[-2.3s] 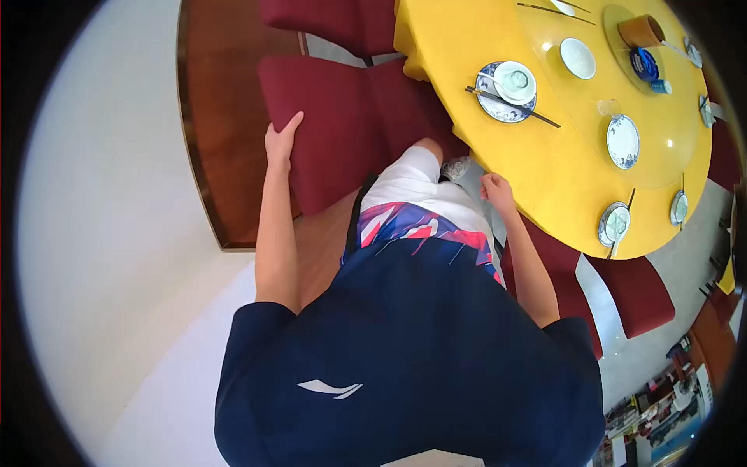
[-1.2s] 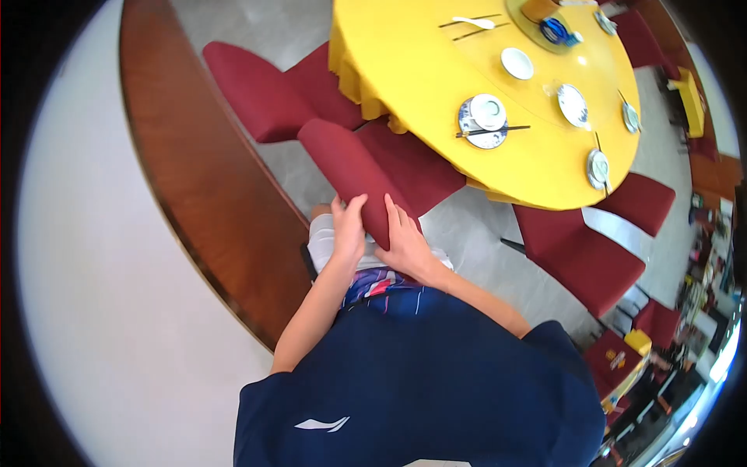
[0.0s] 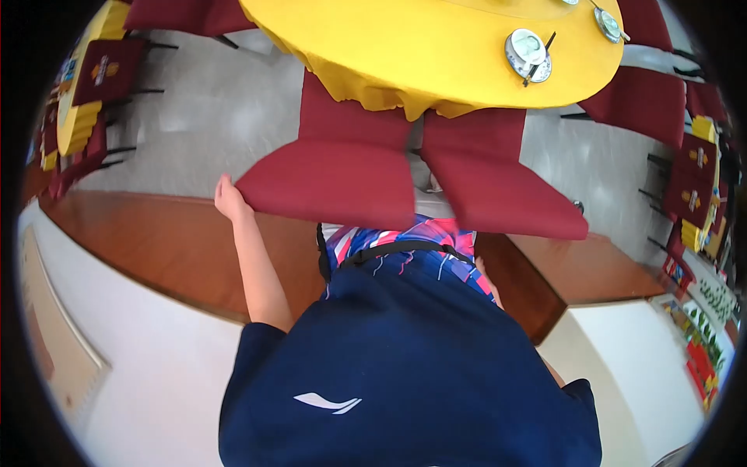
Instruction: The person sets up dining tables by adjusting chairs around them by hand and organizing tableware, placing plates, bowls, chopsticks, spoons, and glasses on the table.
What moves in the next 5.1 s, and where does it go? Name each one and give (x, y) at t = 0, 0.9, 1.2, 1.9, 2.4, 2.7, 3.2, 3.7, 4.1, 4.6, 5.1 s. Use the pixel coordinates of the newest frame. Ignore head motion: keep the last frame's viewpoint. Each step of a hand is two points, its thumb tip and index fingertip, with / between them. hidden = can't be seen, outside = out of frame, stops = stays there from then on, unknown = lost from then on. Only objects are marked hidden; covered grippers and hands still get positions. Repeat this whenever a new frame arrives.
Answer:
left hand: (227, 173)/(224, 174) (249, 178)/(259, 167) (179, 196)/(193, 198) (163, 160)/(174, 167) (293, 1)/(306, 5) outside outside outside outside outside outside
right hand: (465, 276)/(476, 245) (274, 281)/(285, 253) (208, 270)/(224, 250) (201, 243)/(211, 227) (234, 123)/(235, 130) (260, 78)/(273, 82) (369, 82)/(372, 86) (398, 71)/(400, 75) (367, 34)/(372, 40) (458, 7)/(461, 14) (515, 14)/(509, 23)

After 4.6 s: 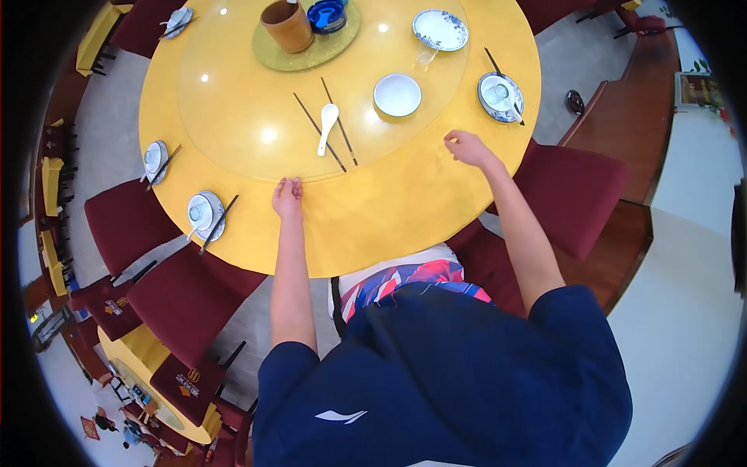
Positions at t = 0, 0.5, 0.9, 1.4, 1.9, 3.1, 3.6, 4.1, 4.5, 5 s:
blue-and-white patterned plate: (440, 30) (440, 30) (422, 81) (441, 148) (401, 201) (419, 193) (418, 194) (428, 208) (428, 208) (424, 196)
small white bowl: (397, 95) (397, 95) (397, 95) (397, 95) (397, 95) (397, 95) (329, 144) (420, 187) (418, 195) (413, 193)
round glass turntable: (309, 53) (321, 57) (312, 73) (318, 98) (314, 109) (326, 104) stops
left hand: (288, 179)/(286, 177) (272, 172)/(256, 175) (326, 195)/(345, 199) (308, 174)/(316, 176) (296, 176)/(304, 178) (304, 165)/(311, 176) (310, 153)/(316, 165) (396, 195)/(392, 206) (402, 204)/(396, 213) (320, 183)/(316, 184)
right hand: (444, 143)/(445, 140) (462, 88)/(460, 95) (441, 87)/(439, 97) (465, 157)/(462, 163) (426, 206)/(425, 211) (464, 187)/(465, 192) (438, 183)/(435, 189) (436, 170)/(432, 170) (433, 188)/(436, 182) (448, 193)/(444, 189)

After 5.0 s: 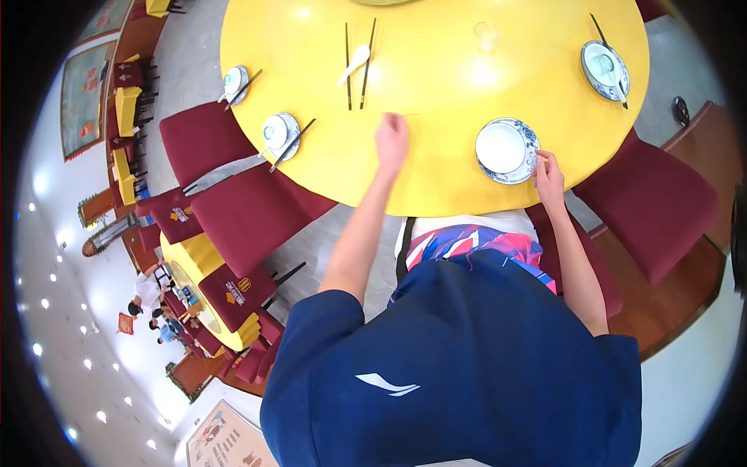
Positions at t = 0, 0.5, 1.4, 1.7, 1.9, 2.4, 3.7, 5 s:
white ceramic spoon: (356, 62) (367, 55) (375, 75) (387, 123) (407, 143) (432, 149) (492, 155) (493, 155)
pair of dark chopsticks: (357, 65) (366, 50) (380, 93) (407, 138) (426, 156) (442, 152) (533, 148) (521, 143)
small clear glass: (486, 36) (486, 36) (495, 35) (486, 39) (480, 41) (523, 147) (500, 145) (500, 145)
left hand: (401, 117)/(397, 118) (370, 76)/(356, 69) (382, 88)/(381, 91) (406, 141)/(404, 130) (423, 161)/(422, 143) (449, 161)/(450, 151) (496, 156)/(491, 158) (487, 159)/(484, 160)
right hand: (538, 158)/(535, 153) (554, 186)/(551, 182) (496, 44)/(506, 28) (482, 41)/(478, 36) (488, 30)/(490, 32) (511, 154)/(519, 135) (529, 139)/(537, 145) (528, 152)/(530, 150)

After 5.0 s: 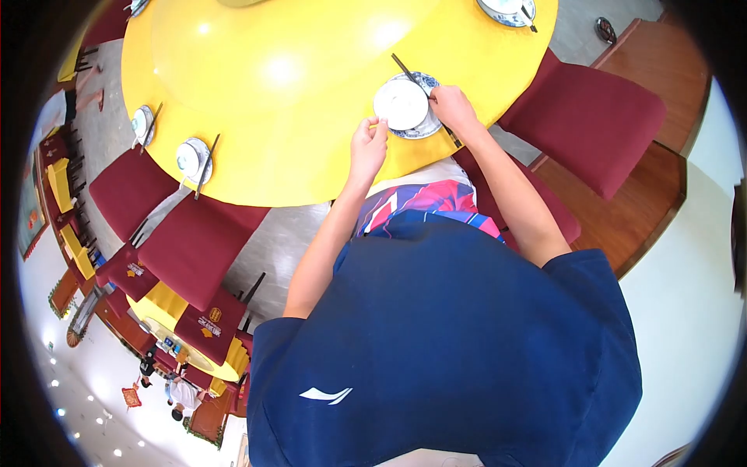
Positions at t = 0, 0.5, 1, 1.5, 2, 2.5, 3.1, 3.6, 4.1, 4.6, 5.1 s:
white ceramic spoon: (391, 114) (408, 121) (417, 114) (417, 117) (410, 117) (410, 117) (410, 117) hidden hidden hidden hidden
left hand: (385, 120)/(383, 121) (410, 102)/(418, 103) (373, 106)/(369, 102) (373, 108)/(372, 110) (342, 150)/(348, 152) (296, 218)/(306, 228) (299, 340)/(304, 343) (245, 322)/(247, 316) (198, 320)/(198, 318) (160, 277)/(163, 266) (158, 260)/(161, 254)
right hand: (432, 100)/(435, 98) (416, 141)/(420, 143) (429, 127)/(442, 137) (419, 127)/(432, 129) (470, 146)/(478, 156) (428, 240)/(428, 255) (368, 248)/(367, 250) (295, 292)/(289, 288) (203, 320)/(191, 314) (205, 307)/(195, 292) (212, 308)/(200, 291)

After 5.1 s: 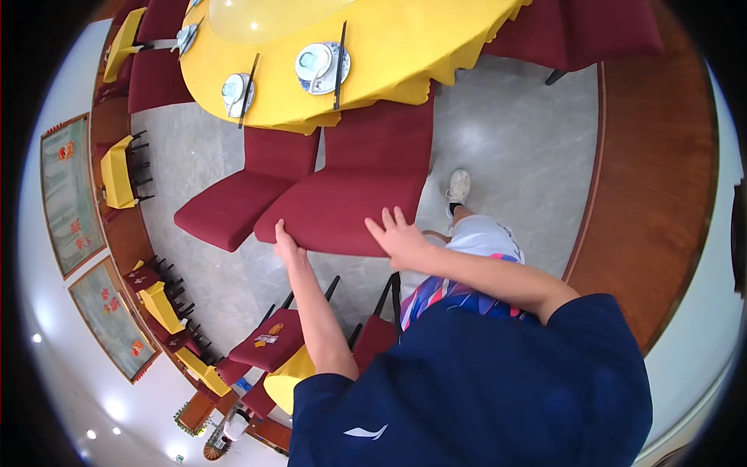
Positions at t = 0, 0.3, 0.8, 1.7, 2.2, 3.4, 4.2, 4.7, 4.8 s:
burgundy covered chair: (356, 193) (344, 165) (335, 137) stops
burgundy covered chair: (247, 193) (247, 193) (247, 193) (236, 195) (232, 175) (225, 157) stops
left hand: (283, 219)/(287, 219) (275, 175)/(282, 178) (275, 138)/(278, 147) (195, 215)/(193, 213) (194, 190)/(191, 189) (188, 229)/(191, 229) (145, 131)/(147, 131) (136, 65)/(137, 58) (136, 62)/(136, 55)
right hand: (399, 255)/(371, 219) (393, 211)/(371, 172) (390, 163)/(378, 128) (224, 246)/(212, 219) (223, 216)/(212, 190) (165, 175)/(166, 170) (130, 112)/(134, 100) (130, 100)/(135, 87) (131, 99)/(135, 84)

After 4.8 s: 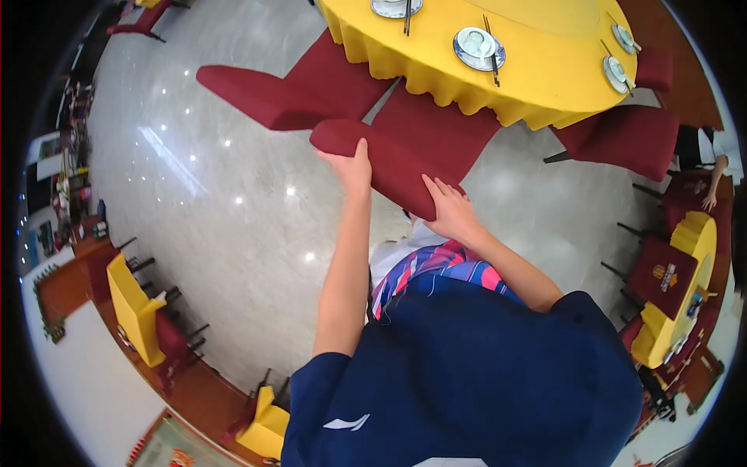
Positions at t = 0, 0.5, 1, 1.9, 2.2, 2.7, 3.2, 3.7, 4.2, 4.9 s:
burgundy covered chair: (409, 152) (402, 112) (409, 110) stops
burgundy covered chair: (298, 91) (298, 91) (279, 88) (316, 56) (292, 38) (295, 24) stops
left hand: (362, 138)/(316, 145) (376, 80)/(329, 83) (212, 69)/(212, 74) (238, 13)/(250, 24) (228, 2)/(240, 11) outside outside outside outside unknown
right hand: (431, 223)/(427, 176) (434, 161)/(440, 120) (245, 120)/(251, 87) (284, 62)/(317, 39) (240, 36)/(267, 28) outside outside outside outside unknown

